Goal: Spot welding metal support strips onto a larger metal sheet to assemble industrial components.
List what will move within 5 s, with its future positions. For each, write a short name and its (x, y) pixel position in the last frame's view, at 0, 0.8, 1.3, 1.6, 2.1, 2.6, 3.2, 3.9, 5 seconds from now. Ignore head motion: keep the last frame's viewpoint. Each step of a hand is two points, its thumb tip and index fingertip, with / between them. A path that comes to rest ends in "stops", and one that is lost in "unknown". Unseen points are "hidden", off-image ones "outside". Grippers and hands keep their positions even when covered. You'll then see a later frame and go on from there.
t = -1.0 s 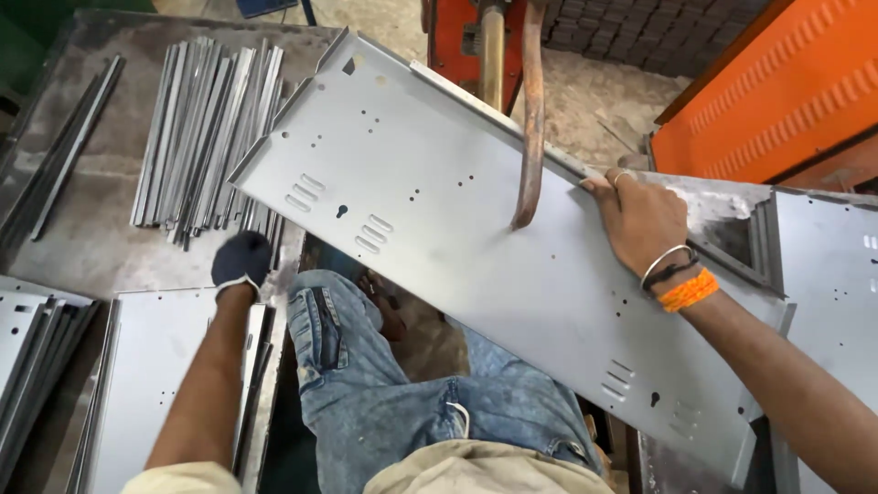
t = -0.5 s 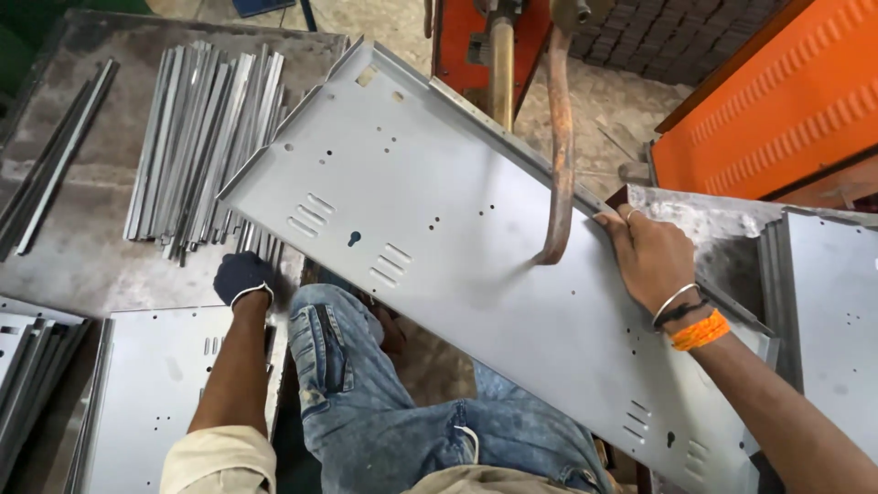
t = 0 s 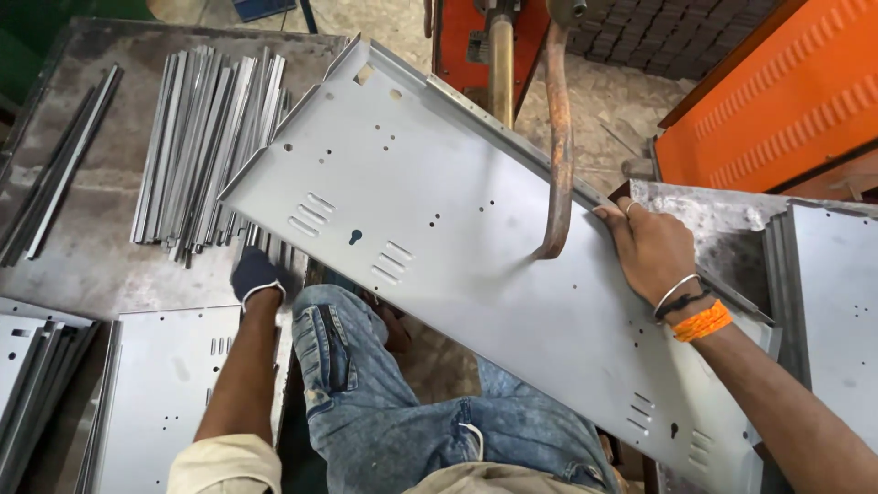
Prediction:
large gray perforated metal sheet: (494, 268) (537, 264) (534, 278) (536, 279) (546, 275) (547, 269) (546, 267) (543, 279) (541, 355)
long thin metal support strip: hidden (192, 185) (364, 251) (544, 212) (575, 189) (555, 180) (549, 178) (560, 189) (567, 250)
left hand: (275, 262)/(262, 260) (122, 341)/(131, 332) (132, 278)/(129, 261) (383, 217)/(370, 204) (393, 167)/(372, 162) (334, 150)/(341, 111) (338, 156)/(346, 124) (369, 170)/(365, 163) (360, 237)/(351, 232)
right hand: (602, 211)/(618, 222) (594, 181)/(615, 175) (591, 180)/(589, 175) (584, 180)/(584, 175) (593, 182)/(589, 169) (574, 175)/(580, 164) (567, 172)/(579, 162) (565, 181)/(585, 174) (614, 257)/(637, 266)

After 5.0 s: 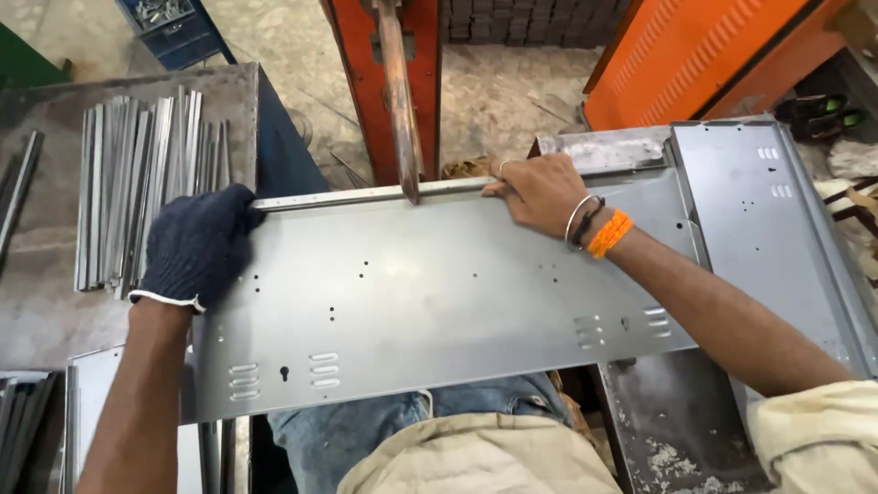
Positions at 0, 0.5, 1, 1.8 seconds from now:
large gray perforated metal sheet: (446, 291) (457, 300) (532, 291) (594, 268)
long thin metal support strip: (447, 192) (465, 200) (537, 196) (575, 178)
left hand: (257, 218)/(248, 216) (267, 222)/(259, 215) (350, 217)/(341, 214) (366, 174)/(368, 135)
right hand: (492, 190)/(515, 195) (497, 203)/(513, 192) (552, 201)/(585, 186) (597, 175)/(636, 163)

